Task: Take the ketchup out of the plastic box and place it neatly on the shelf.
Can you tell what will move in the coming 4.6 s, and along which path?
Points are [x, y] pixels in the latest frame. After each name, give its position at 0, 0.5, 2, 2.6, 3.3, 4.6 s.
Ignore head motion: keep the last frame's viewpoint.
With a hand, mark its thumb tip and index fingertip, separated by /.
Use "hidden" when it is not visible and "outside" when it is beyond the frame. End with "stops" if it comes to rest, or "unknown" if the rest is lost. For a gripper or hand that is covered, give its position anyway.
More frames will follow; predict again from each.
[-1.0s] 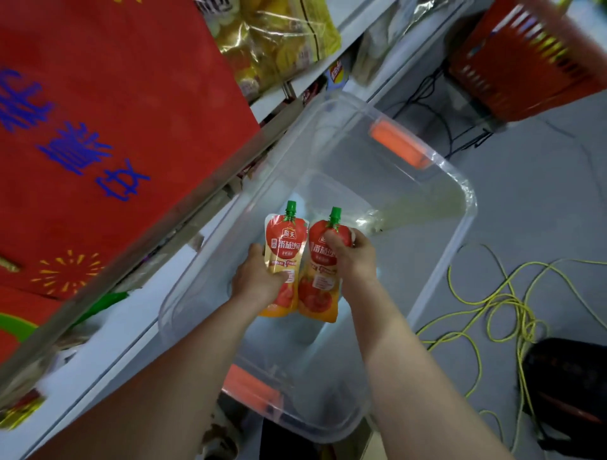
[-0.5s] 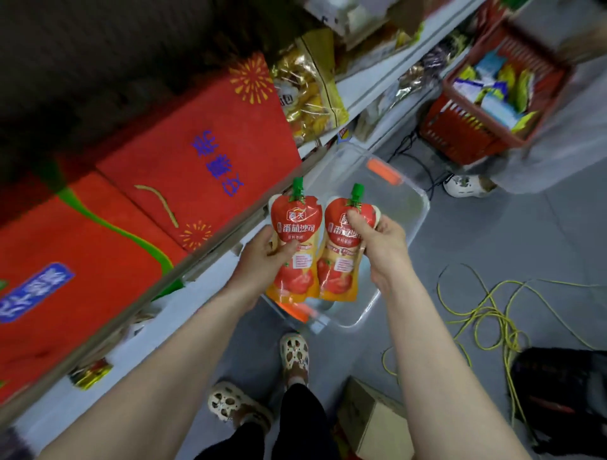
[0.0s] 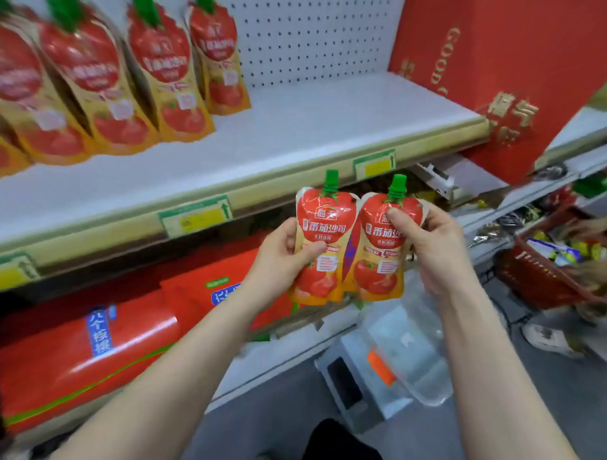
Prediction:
red ketchup pouch with green cap: [322, 245] [154, 114] [179, 65] [178, 76] [172, 78] [172, 78]
red ketchup pouch with green cap: [382, 245] [261, 81] [251, 60] [231, 69] [217, 52] [208, 51]
left hand: [323, 247]/[321, 232] [152, 104]/[142, 87] [186, 49]/outside [161, 61]/[151, 14] [93, 58]/outside outside
right hand: [389, 213]/[394, 218] [265, 36]/[272, 43] [257, 31]/[255, 36] [231, 99]/[234, 76] [194, 79]/[197, 64] [80, 58]/[82, 11]

